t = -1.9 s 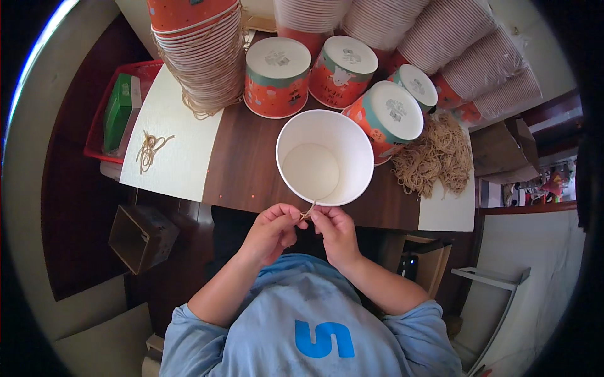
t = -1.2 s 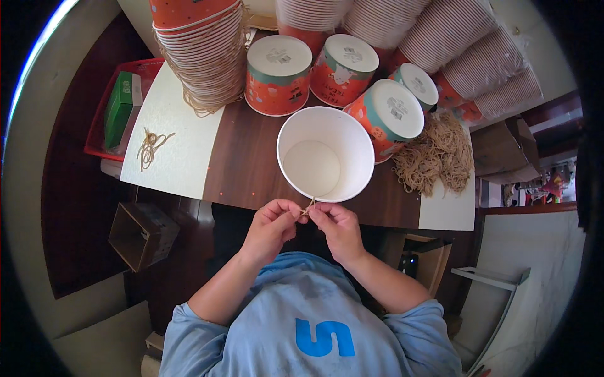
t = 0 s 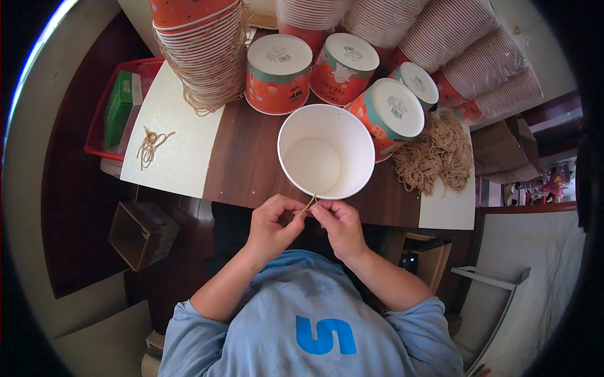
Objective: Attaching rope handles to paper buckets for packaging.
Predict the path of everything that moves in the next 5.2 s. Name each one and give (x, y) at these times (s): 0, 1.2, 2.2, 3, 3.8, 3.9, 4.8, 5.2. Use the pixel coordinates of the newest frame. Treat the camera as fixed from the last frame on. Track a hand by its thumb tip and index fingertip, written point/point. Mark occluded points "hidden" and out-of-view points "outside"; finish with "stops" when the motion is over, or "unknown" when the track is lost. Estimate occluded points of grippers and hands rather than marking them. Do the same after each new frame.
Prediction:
orange paper bucket with white interior: (327, 152) (327, 152) (307, 154) (339, 173) (339, 173) (339, 172) (343, 165) (343, 165)
piece of tan twine: (309, 205) (308, 208) (315, 233) (320, 205) (333, 189) (326, 203) (324, 198) (325, 203)
left hand: (303, 214)/(301, 209) (293, 219)/(295, 218) (308, 260)/(306, 261) (280, 196)/(277, 198) (307, 202)/(312, 216) (313, 207)/(314, 220) (315, 191)/(321, 207) (317, 205)/(319, 205)
right hand: (315, 207)/(310, 208) (319, 208)/(316, 208) (321, 211)/(318, 203) (358, 210)/(355, 154) (356, 185)/(352, 175) (351, 189)/(353, 153) (332, 202)/(333, 196) (332, 205)/(333, 198)

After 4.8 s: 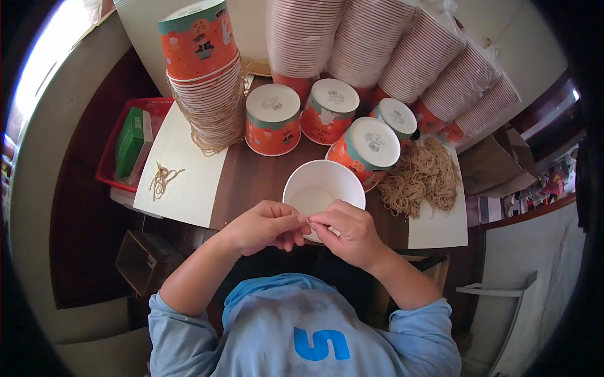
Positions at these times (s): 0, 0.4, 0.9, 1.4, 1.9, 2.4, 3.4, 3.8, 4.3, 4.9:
orange paper bucket with white interior: (324, 195) (324, 195) (322, 204) (323, 204) (326, 205) (328, 206) (327, 207) (328, 201) (308, 187) (308, 193)
piece of tan twine: (310, 222) (311, 227) (327, 213) (326, 214) (294, 193) (294, 205) (293, 208) (286, 221) (289, 236) (302, 238)
left hand: (302, 217)/(308, 230) (305, 228)/(307, 229) (282, 178)/(285, 174) (284, 180)/(288, 174) (286, 193)/(288, 187) (285, 210)/(283, 204) (284, 213)/(282, 211) (272, 225)/(273, 225) (279, 252)/(281, 253) (291, 242)/(301, 240)
right hand: (316, 225)/(316, 220) (317, 228)/(317, 222) (301, 183)/(301, 184) (301, 181)/(301, 183) (295, 190)/(297, 192) (296, 205)/(295, 207) (296, 210)/(294, 203) (302, 243)/(302, 215) (316, 230)/(315, 216) (305, 255)/(300, 246)

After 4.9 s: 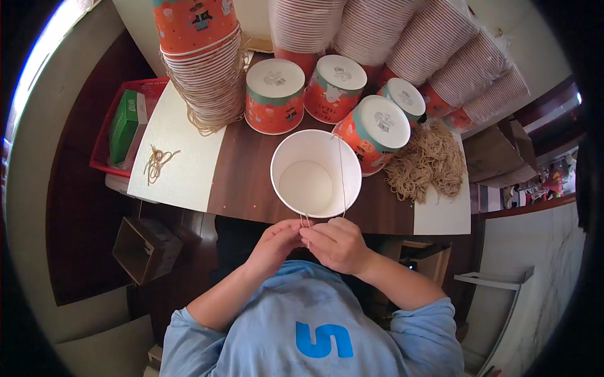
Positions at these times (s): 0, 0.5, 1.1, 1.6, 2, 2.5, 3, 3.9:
piece of tan twine: (308, 222) (349, 183) (297, 216) (295, 212) (303, 230) (338, 192) (316, 207) (323, 214)
left hand: (295, 226)/(306, 225) (289, 221)/(296, 222) (284, 232)/(289, 223) (283, 226)/(286, 217) (289, 229)/(297, 232) (283, 221)/(291, 227) (280, 222)/(287, 228) (287, 212)/(291, 216)
right hand: (311, 241)/(305, 232) (328, 233)/(315, 219) (307, 203)/(301, 200) (299, 203)/(295, 197) (316, 248)/(312, 243) (319, 243)/(316, 239) (317, 245)/(319, 237) (308, 246)/(313, 245)

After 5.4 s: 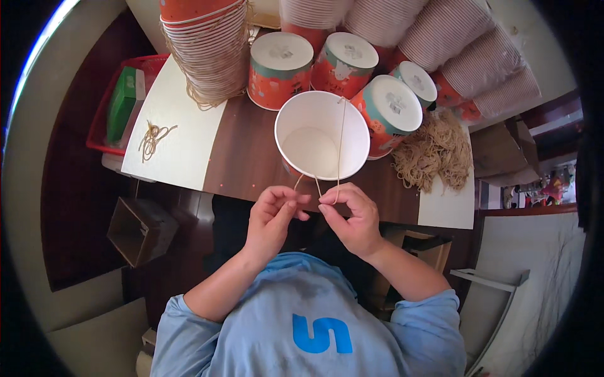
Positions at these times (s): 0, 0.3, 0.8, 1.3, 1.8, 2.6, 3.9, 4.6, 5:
piece of tan twine: (338, 184) (330, 191) (323, 184) (318, 186) (318, 183) (320, 167) (298, 172) (293, 179) (299, 193)
left hand: (292, 201)/(297, 192) (297, 201)/(307, 192) (295, 191)/(314, 185) (299, 191)/(311, 186) (295, 196)/(304, 188) (288, 182)/(293, 171) (292, 185)/(290, 182) (294, 190)/(291, 184) (286, 201)/(288, 194)
right hand: (324, 206)/(326, 200) (318, 214)/(320, 208) (312, 219)/(307, 211) (318, 212)/(319, 204) (316, 211)/(315, 196) (333, 168)/(331, 157) (318, 175)/(309, 166) (309, 188)/(308, 179) (307, 204)/(309, 200)

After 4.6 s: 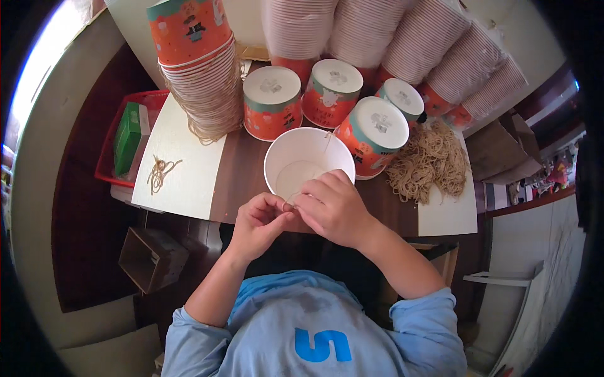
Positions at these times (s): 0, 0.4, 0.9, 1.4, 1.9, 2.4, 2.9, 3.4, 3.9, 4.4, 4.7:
orange paper bucket with white interior: (309, 168) (306, 172) (298, 167) (287, 169) stops
piece of tan twine: (288, 205) (295, 217) (293, 209) (287, 212) (288, 211) (286, 212) (289, 212) stops
left hand: (290, 215)/(287, 209) (285, 225)/(285, 219) (286, 217)/(281, 215) (281, 219)/(275, 218) (283, 217)/(278, 217) (286, 219)/(281, 217) stops
right hand: (304, 212)/(301, 204) (303, 226)/(305, 223) (303, 222)/(305, 219) (292, 219)/(287, 217) (295, 213)/(288, 211) (298, 213)/(290, 209) (298, 213)/(290, 212) (297, 213)/(290, 213) (297, 212)/(290, 212) (296, 214)/(289, 214) (299, 211)/(290, 209)

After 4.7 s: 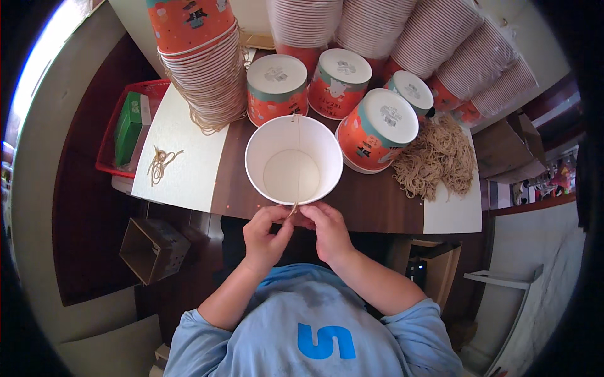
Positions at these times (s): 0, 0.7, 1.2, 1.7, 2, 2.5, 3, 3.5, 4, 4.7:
piece of tan twine: (295, 205) (294, 204) (293, 203) (293, 205) (294, 204) (295, 203) (296, 202) (294, 202) (292, 209) (280, 201)
right hand: (303, 206)/(294, 203) (301, 204)/(295, 202) (301, 208)/(294, 207) (302, 205)/(296, 205) (302, 205)/(296, 205) (300, 208)/(298, 208) (304, 207)/(302, 208) (305, 205)/(306, 205) (310, 215)/(312, 207) (302, 208)/(302, 204)

